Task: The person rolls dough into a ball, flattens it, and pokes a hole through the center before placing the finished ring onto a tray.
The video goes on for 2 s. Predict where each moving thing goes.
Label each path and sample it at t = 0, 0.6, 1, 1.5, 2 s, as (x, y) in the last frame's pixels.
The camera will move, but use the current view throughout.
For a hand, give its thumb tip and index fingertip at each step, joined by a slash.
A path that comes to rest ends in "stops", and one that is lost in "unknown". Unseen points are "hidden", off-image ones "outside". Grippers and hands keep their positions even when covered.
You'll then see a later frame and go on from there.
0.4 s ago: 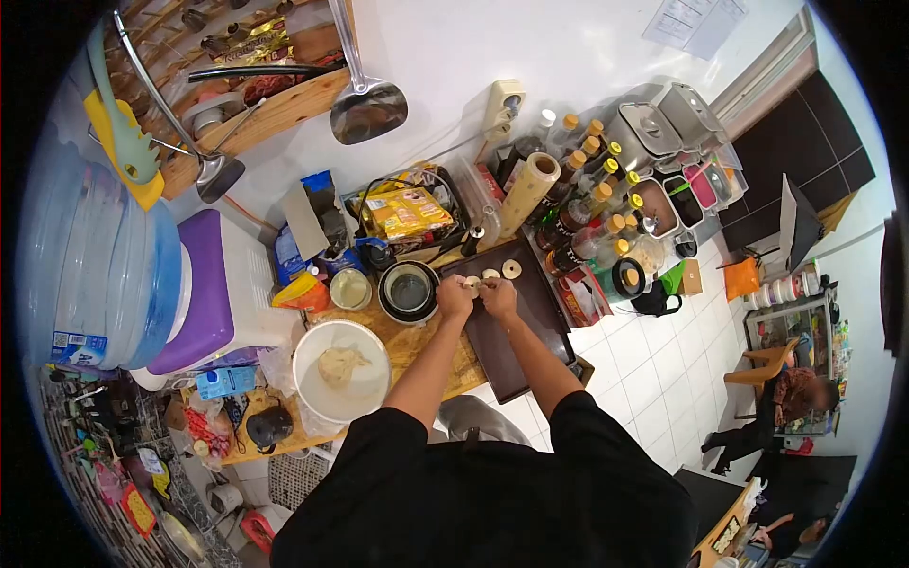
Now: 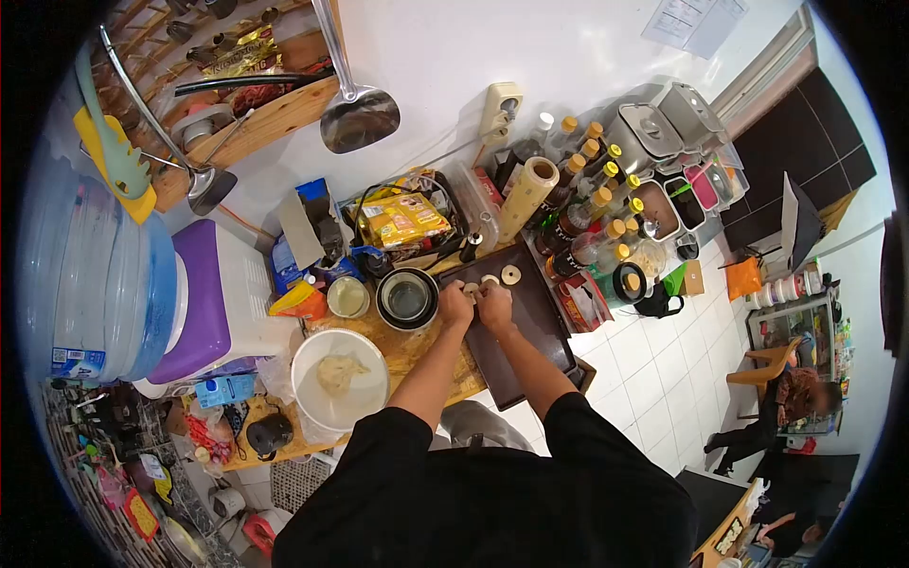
left hand: (465, 287)/(462, 282) (465, 310)/(461, 302) (376, 363)/(379, 355) (306, 363)/(310, 352) (321, 355)/(326, 352)
right hand: (477, 286)/(481, 285) (487, 309)/(490, 305) (448, 345)/(449, 338) (347, 381)/(345, 368) (351, 360)/(351, 354)

